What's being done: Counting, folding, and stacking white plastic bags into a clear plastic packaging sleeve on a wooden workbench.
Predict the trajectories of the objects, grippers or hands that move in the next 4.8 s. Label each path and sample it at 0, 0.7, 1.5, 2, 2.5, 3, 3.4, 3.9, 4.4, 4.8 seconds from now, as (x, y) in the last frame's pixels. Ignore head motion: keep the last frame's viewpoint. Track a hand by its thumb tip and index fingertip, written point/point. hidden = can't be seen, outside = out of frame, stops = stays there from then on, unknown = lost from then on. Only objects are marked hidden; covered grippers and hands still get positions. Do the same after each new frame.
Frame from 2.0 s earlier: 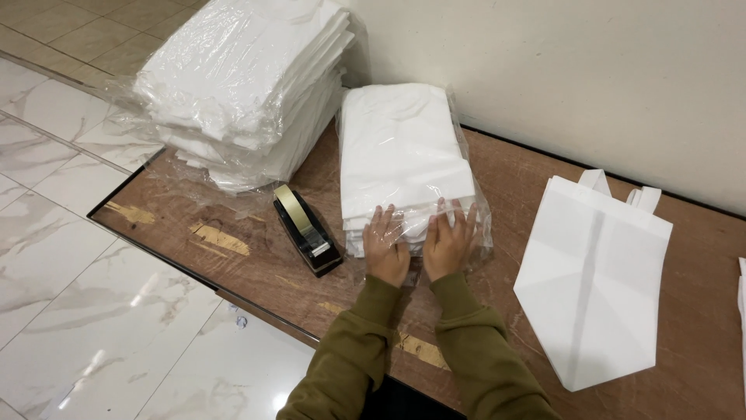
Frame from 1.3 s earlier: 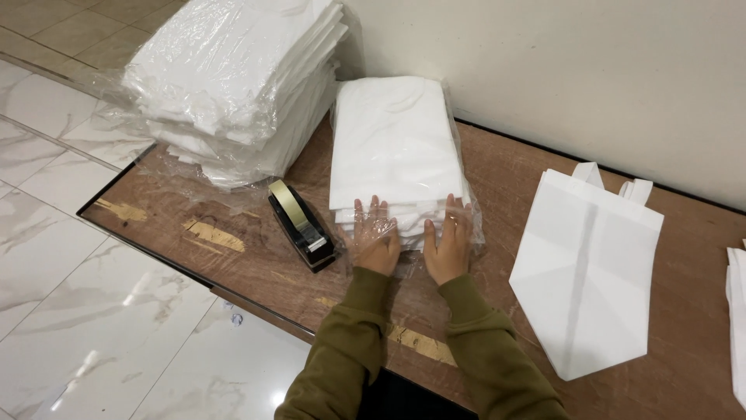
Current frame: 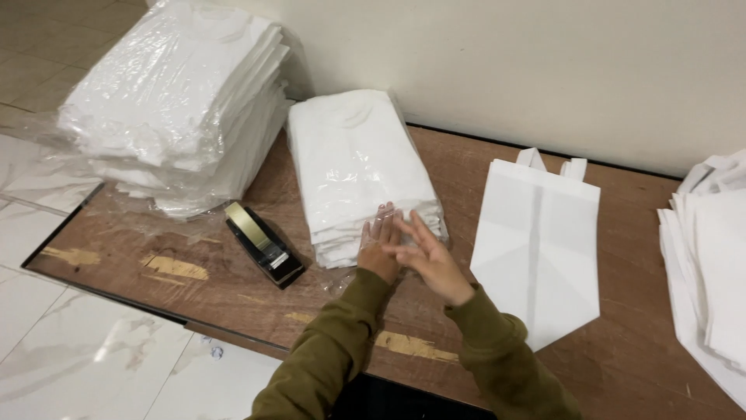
white folded tote bag: (536, 247) (542, 250) (557, 269) (583, 284) (558, 271) (546, 288) (550, 299) (486, 352) (431, 343) (410, 329)
left hand: (405, 254)/(404, 219) (506, 271)/(479, 241) (509, 225)/(491, 204) (479, 170)/(534, 150) (522, 268)/(537, 251) (477, 309)/(500, 277) (452, 326)/(477, 275) (418, 302)/(424, 287) (353, 299)/(354, 286) (333, 291)/(340, 282)
right hand: (399, 257)/(415, 207) (574, 277)/(608, 272) (634, 294)/(636, 267) (646, 316)/(664, 275) (621, 296)/(631, 271) (698, 324)/(698, 285) (629, 272)/(619, 220) (517, 300)/(501, 271) (442, 274)/(434, 267) (418, 256)/(410, 253)

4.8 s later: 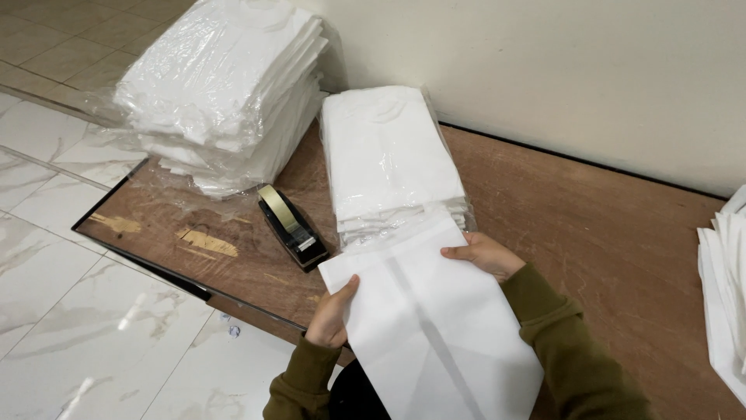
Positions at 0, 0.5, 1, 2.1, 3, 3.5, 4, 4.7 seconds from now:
white folded tote bag: (429, 321) (445, 312) (432, 314) (425, 318) (416, 308) (421, 304) (428, 304) (419, 291)
left hand: (356, 277)/(362, 270) (387, 251)/(384, 257) (373, 248)/(368, 255) (352, 255)/(349, 254) (350, 237)/(338, 229) (387, 227)/(391, 204) (401, 227)/(407, 206) (384, 292)/(351, 279)
right hand: (442, 251)/(434, 247) (464, 253)/(461, 245) (452, 257)/(453, 243) (454, 263)/(447, 248) (447, 244)/(444, 234) (434, 221)/(436, 228) (419, 218)/(420, 223) (450, 205)/(448, 206)

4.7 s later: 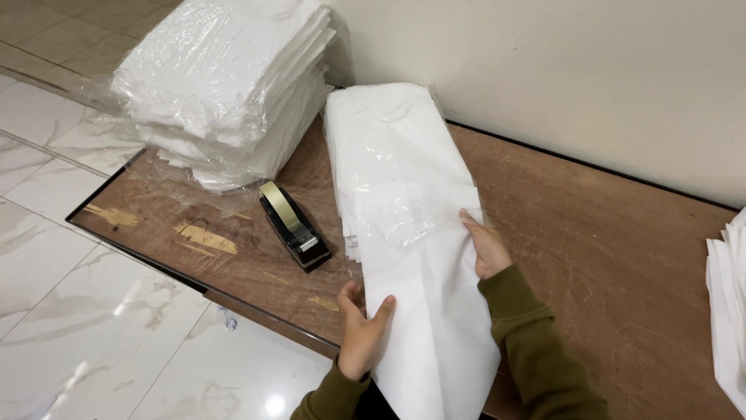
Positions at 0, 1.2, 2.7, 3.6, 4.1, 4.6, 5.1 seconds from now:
white folded tote bag: (425, 297) (424, 268) (412, 227) (406, 223) (408, 189) (407, 190) (402, 174)
left hand: (389, 297)/(355, 282) (380, 304)/(375, 286) (363, 256)/(362, 234) (384, 301)/(404, 270) (409, 239)/(397, 236) (386, 252)/(378, 247) (387, 225)/(380, 226)
right hand: (460, 209)/(458, 209) (473, 248)/(461, 239) (456, 215)/(451, 204) (452, 222)/(463, 210) (456, 242)/(476, 229) (457, 246)/(481, 230) (445, 206)/(448, 202)

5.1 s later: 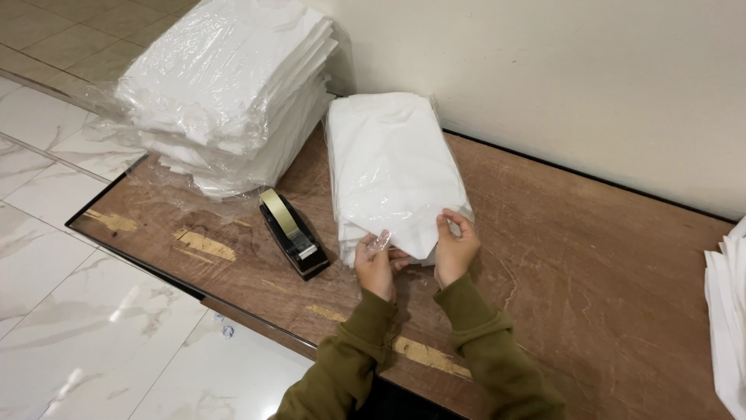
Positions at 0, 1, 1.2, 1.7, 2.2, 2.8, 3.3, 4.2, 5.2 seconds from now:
clear plastic sleeve of stacked white bags: (396, 177) (395, 176) (405, 181) (503, 208) (529, 219) (523, 217) (516, 215) (515, 213) (520, 219)
left hand: (386, 234)/(379, 235) (402, 255)/(376, 229) (429, 281)/(394, 228) (493, 316)/(473, 248) (479, 301)/(475, 254) (490, 307)/(501, 283) (491, 303)/(509, 277) (486, 295)/(509, 273) (493, 297)/(509, 272)
right hand: (443, 216)/(446, 212) (442, 228)/(448, 207) (456, 230)/(473, 203) (541, 289)/(569, 250) (532, 313)/(560, 284) (532, 294)/(556, 275) (552, 295)/(550, 268) (534, 287)/(528, 295) (540, 299)/(530, 298)

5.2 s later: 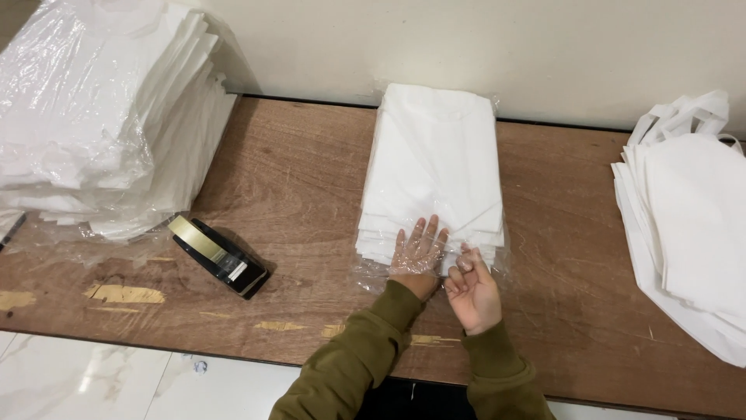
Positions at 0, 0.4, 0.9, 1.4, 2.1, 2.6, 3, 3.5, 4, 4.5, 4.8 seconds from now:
left hand: (435, 260)/(445, 232) (442, 261)/(447, 233) (471, 289)/(468, 287) (469, 257)/(471, 251) (461, 240)/(469, 216) (453, 227)/(462, 220) (455, 229)/(457, 226) (461, 233)/(460, 231) (458, 227)/(458, 228) (462, 226)/(459, 227) (457, 222)/(451, 229)
right hand: (476, 250)/(467, 252) (477, 258)/(474, 258) (475, 259)/(469, 254) (478, 255)/(471, 263) (470, 253)/(483, 224) (459, 249)/(470, 224) (460, 251)/(477, 229) (471, 243)/(470, 237) (462, 249)/(460, 249) (465, 242)/(460, 237) (464, 245)/(458, 242)

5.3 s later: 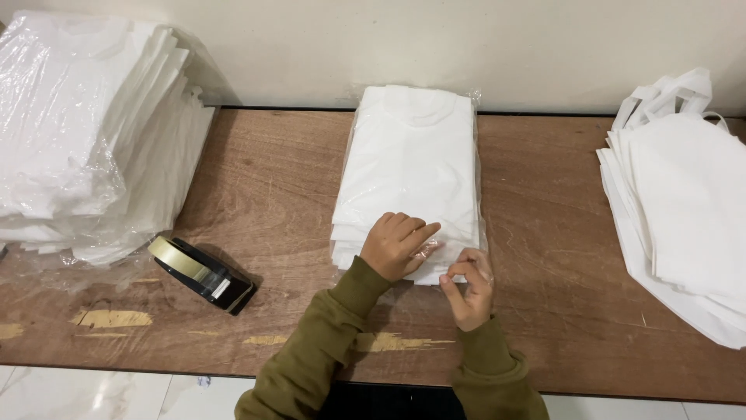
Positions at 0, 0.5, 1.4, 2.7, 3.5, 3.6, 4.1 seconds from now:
left hand: (438, 245)/(439, 226) (385, 273)/(414, 261) (359, 305)/(378, 289) (387, 303)/(396, 294) (377, 307)/(377, 303) (366, 309)/(378, 302) (378, 304)/(393, 302)
right hand: (442, 274)/(448, 278) (470, 299)/(480, 293) (448, 314)/(443, 301) (453, 308)/(448, 312) (452, 309)/(453, 323) (454, 310)/(454, 322) (456, 306)/(454, 321)

